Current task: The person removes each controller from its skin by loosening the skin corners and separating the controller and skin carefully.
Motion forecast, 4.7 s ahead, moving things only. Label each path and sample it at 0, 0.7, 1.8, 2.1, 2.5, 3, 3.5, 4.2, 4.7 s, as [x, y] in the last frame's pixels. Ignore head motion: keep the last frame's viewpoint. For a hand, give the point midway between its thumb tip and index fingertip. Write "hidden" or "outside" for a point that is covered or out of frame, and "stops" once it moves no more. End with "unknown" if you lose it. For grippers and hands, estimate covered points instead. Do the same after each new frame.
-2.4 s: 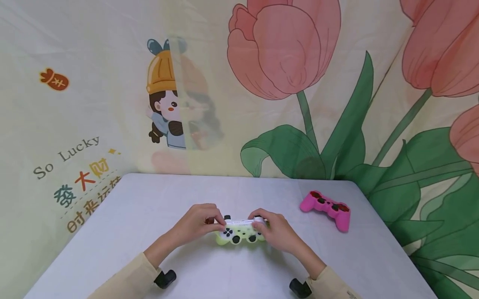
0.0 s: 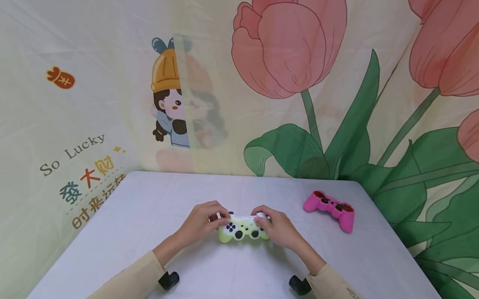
left hand: [227, 223] [219, 229] [220, 234] [225, 229] [228, 224] [235, 218] stops
right hand: [252, 219] [251, 220] [251, 216] [255, 217] [257, 218] [261, 217] [262, 217] [255, 223] [254, 223]

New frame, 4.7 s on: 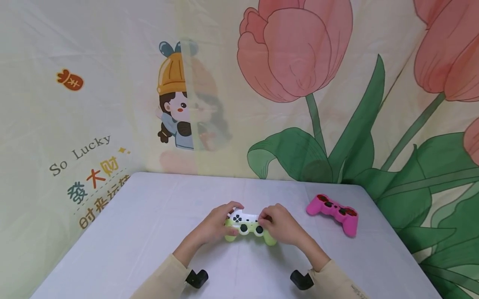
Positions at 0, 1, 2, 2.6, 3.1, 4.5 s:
light green silicone controller skin: [251, 229] [250, 231] [246, 232] [240, 232] stops
right hand: [257, 225] [261, 237] [250, 228] [245, 228] [245, 226] [248, 234]

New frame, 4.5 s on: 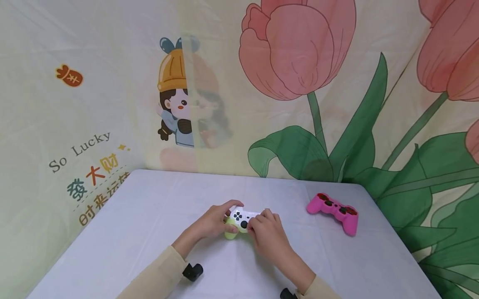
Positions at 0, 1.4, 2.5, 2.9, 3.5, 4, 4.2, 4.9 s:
light green silicone controller skin: [241, 229] [250, 225] [250, 235] stops
left hand: [239, 219] [237, 214] [232, 227] [229, 229] [228, 229] [227, 233] stops
right hand: [248, 233] [268, 220] [267, 231] [265, 232] [266, 233] [267, 239] [267, 241] [263, 238]

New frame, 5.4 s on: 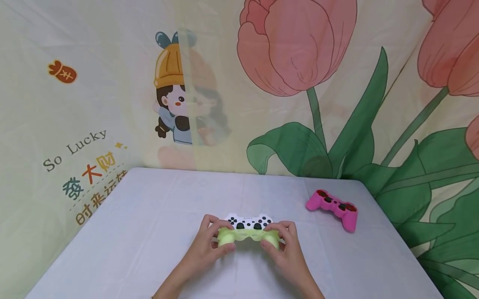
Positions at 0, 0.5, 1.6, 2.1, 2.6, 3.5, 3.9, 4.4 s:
left hand: [232, 239] [231, 241] [226, 232] [225, 235] [224, 240] [224, 246] [228, 243] [228, 248]
right hand: [261, 237] [261, 243] [264, 234] [263, 237] [264, 241] [264, 248] [259, 245] [259, 249]

